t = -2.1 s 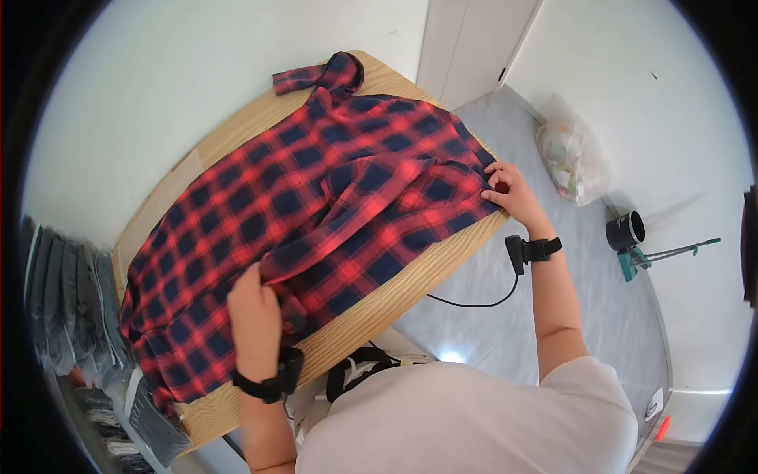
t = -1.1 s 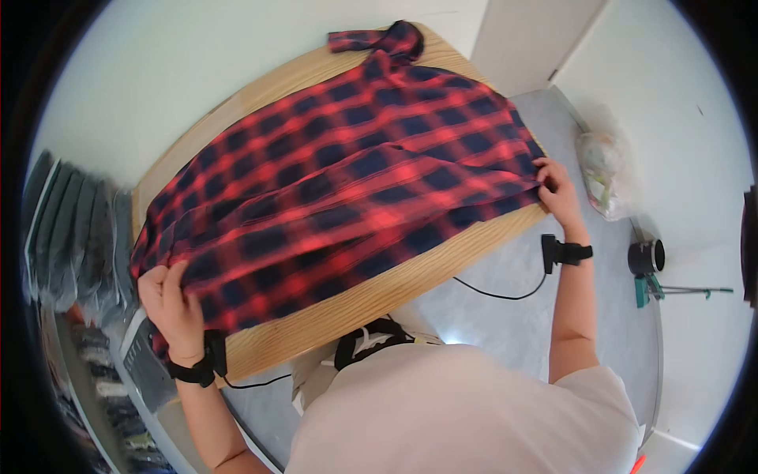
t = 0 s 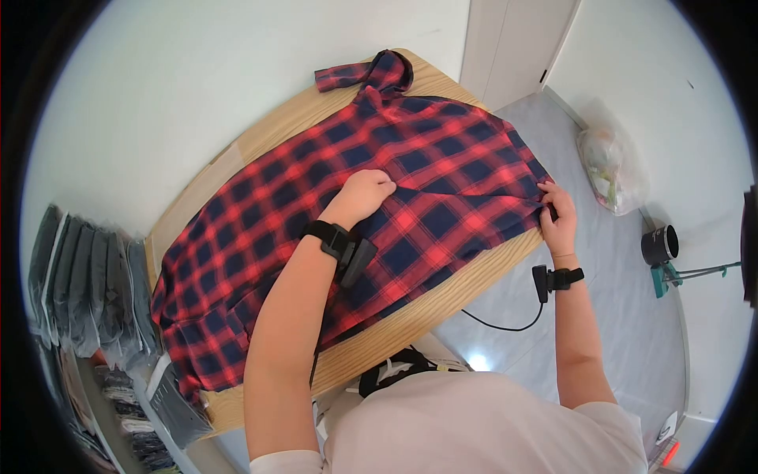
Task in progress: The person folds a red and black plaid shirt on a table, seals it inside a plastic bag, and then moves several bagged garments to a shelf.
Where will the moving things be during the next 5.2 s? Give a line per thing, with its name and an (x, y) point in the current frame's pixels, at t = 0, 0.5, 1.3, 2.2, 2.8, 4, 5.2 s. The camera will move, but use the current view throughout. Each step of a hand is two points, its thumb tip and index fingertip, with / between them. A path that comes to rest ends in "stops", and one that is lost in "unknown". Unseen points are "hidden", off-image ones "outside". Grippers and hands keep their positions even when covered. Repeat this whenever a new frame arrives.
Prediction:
red and black plaid shirt: (349, 213) (338, 228) (231, 268) (249, 258) (293, 246) (299, 275) (346, 225)
left hand: (395, 186)/(391, 189) (283, 240)/(278, 233) (146, 292)/(148, 285) (164, 272)/(165, 262) (162, 252)/(161, 235) (165, 352)/(165, 341) (419, 191)/(434, 183)
right hand: (548, 209)/(547, 203) (552, 207)/(550, 201) (322, 157)/(337, 153) (307, 142)/(314, 145) (401, 72)/(410, 78) (535, 136)/(517, 133) (493, 109)/(481, 86)

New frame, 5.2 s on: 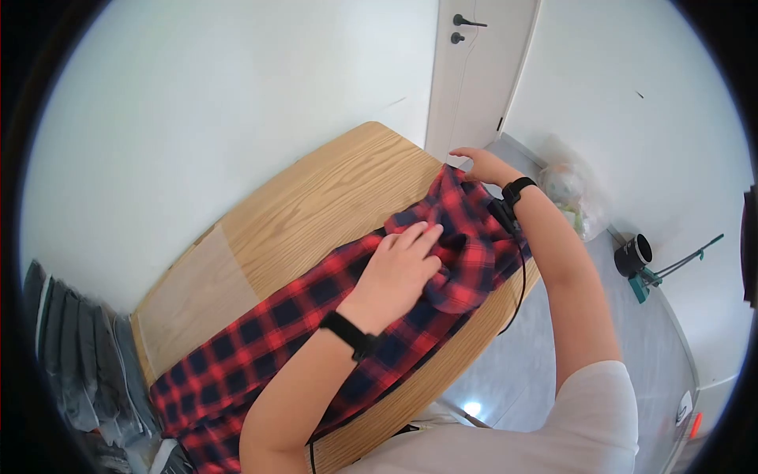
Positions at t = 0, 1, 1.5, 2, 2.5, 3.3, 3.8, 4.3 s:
red and black plaid shirt: (343, 308) (355, 311) (351, 318) (353, 333) (367, 349) (364, 333) (345, 313) (335, 333)
left hand: (416, 274)/(429, 266) (283, 354)/(256, 315) (218, 388)/(190, 384) (375, 415)/(404, 392) (433, 431)/(451, 406) (422, 418)/(414, 380) (319, 425)/(315, 407) (364, 450)/(369, 425)
right hand: (466, 178)/(453, 157) (466, 177)/(466, 168) (480, 172)/(478, 166) (484, 361)/(484, 346) (515, 324)/(519, 319) (485, 311)/(469, 297) (489, 211)/(459, 201) (489, 209)/(462, 198)

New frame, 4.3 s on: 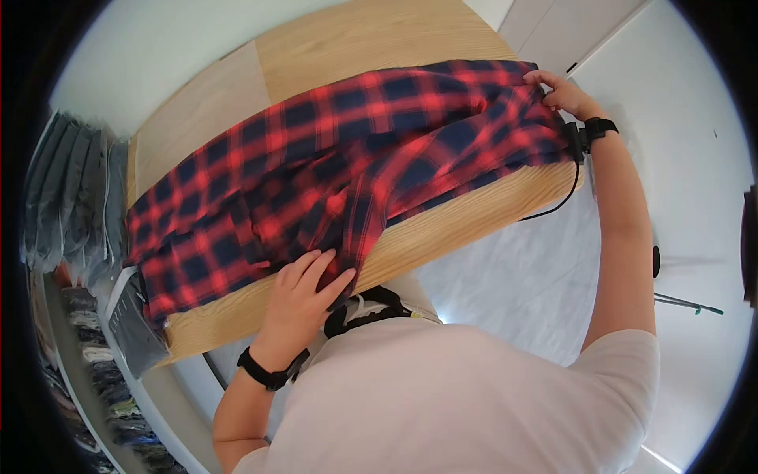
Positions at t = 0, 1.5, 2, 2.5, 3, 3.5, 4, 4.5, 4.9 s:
red and black plaid shirt: (343, 166) (365, 156) (363, 165) (333, 173) (333, 173) (333, 173) (331, 155) (315, 174) (315, 178)
left hand: (329, 303)/(348, 268) (212, 193)/(214, 174) (198, 130)/(202, 125) (211, 149)/(209, 115) (248, 202)/(234, 166) (174, 324)/(152, 307) (148, 305)/(152, 291) (140, 314)/(143, 299) (134, 259)/(153, 254)
right hand: (550, 105)/(525, 81) (543, 80)/(538, 76) (531, 66)/(528, 70) (532, 57)/(532, 48) (454, 148)/(434, 109) (291, 279)/(260, 237) (325, 268)/(293, 233) (244, 280)/(211, 234) (239, 281)/(223, 230)

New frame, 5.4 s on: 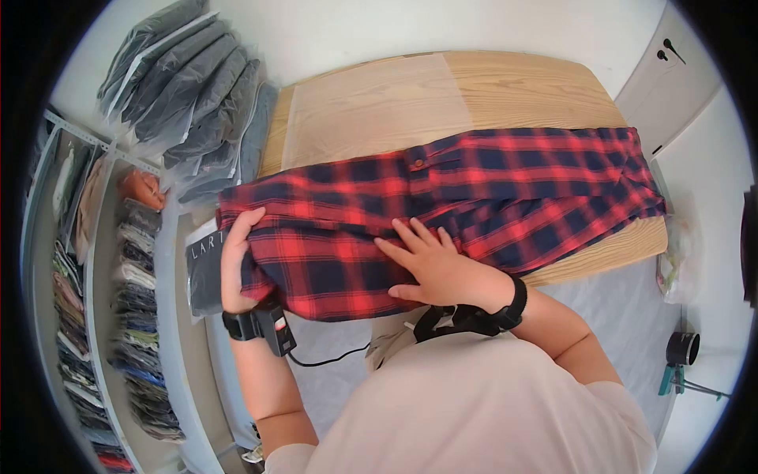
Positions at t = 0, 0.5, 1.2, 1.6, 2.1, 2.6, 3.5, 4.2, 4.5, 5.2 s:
red and black plaid shirt: (444, 213) (505, 194) (514, 200) (529, 202) (536, 198) (541, 200) (479, 217) (485, 229) (494, 218) (477, 228)
left hand: (255, 215)/(264, 207) (486, 148)/(489, 146) (420, 239)/(396, 199) (438, 241)/(414, 196) (467, 266)/(472, 225) (427, 213)/(427, 208) (378, 275)/(347, 235) (342, 228)/(328, 189) (408, 187)/(359, 121) (317, 254)/(297, 218)
right hand: (395, 294)/(381, 242) (530, 190)/(497, 192) (537, 180)/(530, 161) (550, 186)/(545, 166) (589, 185)/(604, 161) (518, 245)/(526, 204) (486, 203)/(484, 185) (486, 239)/(483, 205) (492, 234)/(485, 208) (499, 207)/(491, 192)

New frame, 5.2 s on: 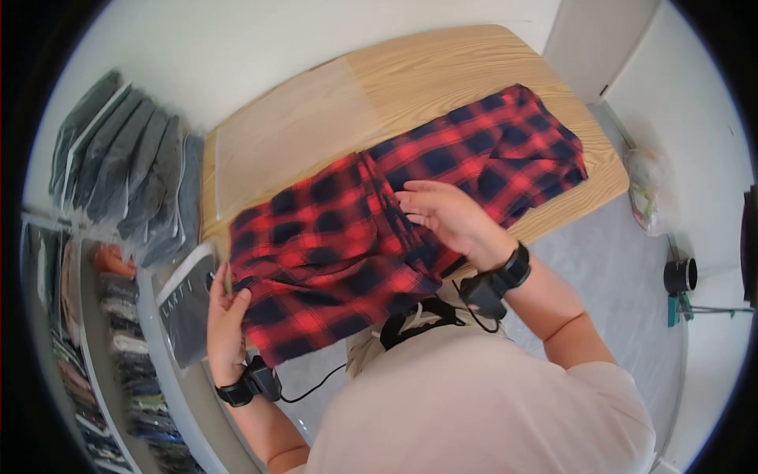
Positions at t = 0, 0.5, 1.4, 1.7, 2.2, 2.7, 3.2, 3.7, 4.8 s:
red and black plaid shirt: (391, 225) (362, 237) (323, 255) (349, 238) (354, 235) (358, 236) (376, 214) (474, 183) (471, 194)
left hand: (243, 290)/(225, 261) (279, 311)/(245, 286) (302, 286)/(285, 270) (296, 298)/(279, 282) (302, 320)/(293, 301) (244, 289)/(247, 283) (242, 219)/(261, 206) (422, 201)/(430, 163) (472, 168)/(488, 142)
right hand: (405, 198)/(403, 183) (349, 212)/(341, 206) (180, 216)/(182, 209) (305, 211)/(299, 197) (317, 217)/(317, 201) (338, 279)/(324, 244) (350, 263)/(340, 228) (456, 224)/(430, 212) (531, 215)/(535, 206)

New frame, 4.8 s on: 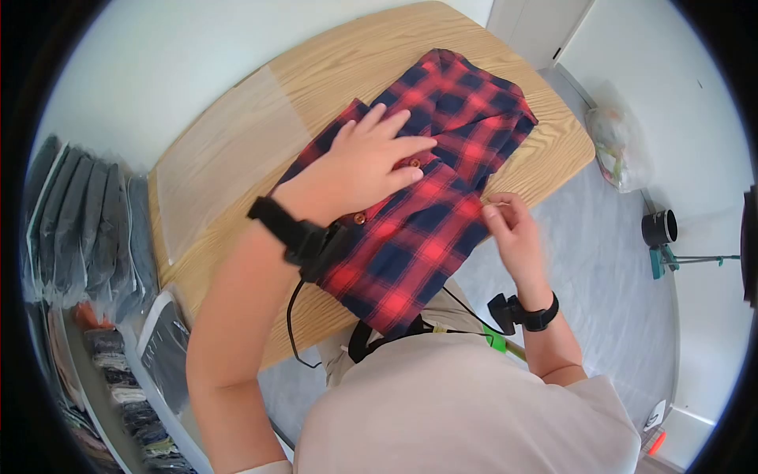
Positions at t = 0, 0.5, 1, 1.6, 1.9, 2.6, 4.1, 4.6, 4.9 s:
red and black plaid shirt: (415, 196) (405, 189) (399, 226) (420, 232) (401, 155) (379, 135) (392, 146) (399, 151) (381, 187)
left hand: (407, 172)/(423, 139) (300, 184)/(299, 144) (292, 315)/(316, 270) (350, 289)/(373, 244) (330, 230)/(331, 202) (307, 158)/(317, 144) (336, 172)/(336, 154) (338, 158)/(333, 161) (311, 174)/(313, 162)
right hand: (486, 210)/(490, 199) (464, 274)/(453, 250) (476, 279)/(456, 260) (505, 240)/(488, 221) (504, 142)/(486, 123) (468, 136)/(456, 139) (453, 120)/(443, 127) (477, 151)/(470, 149) (459, 188)/(439, 183)

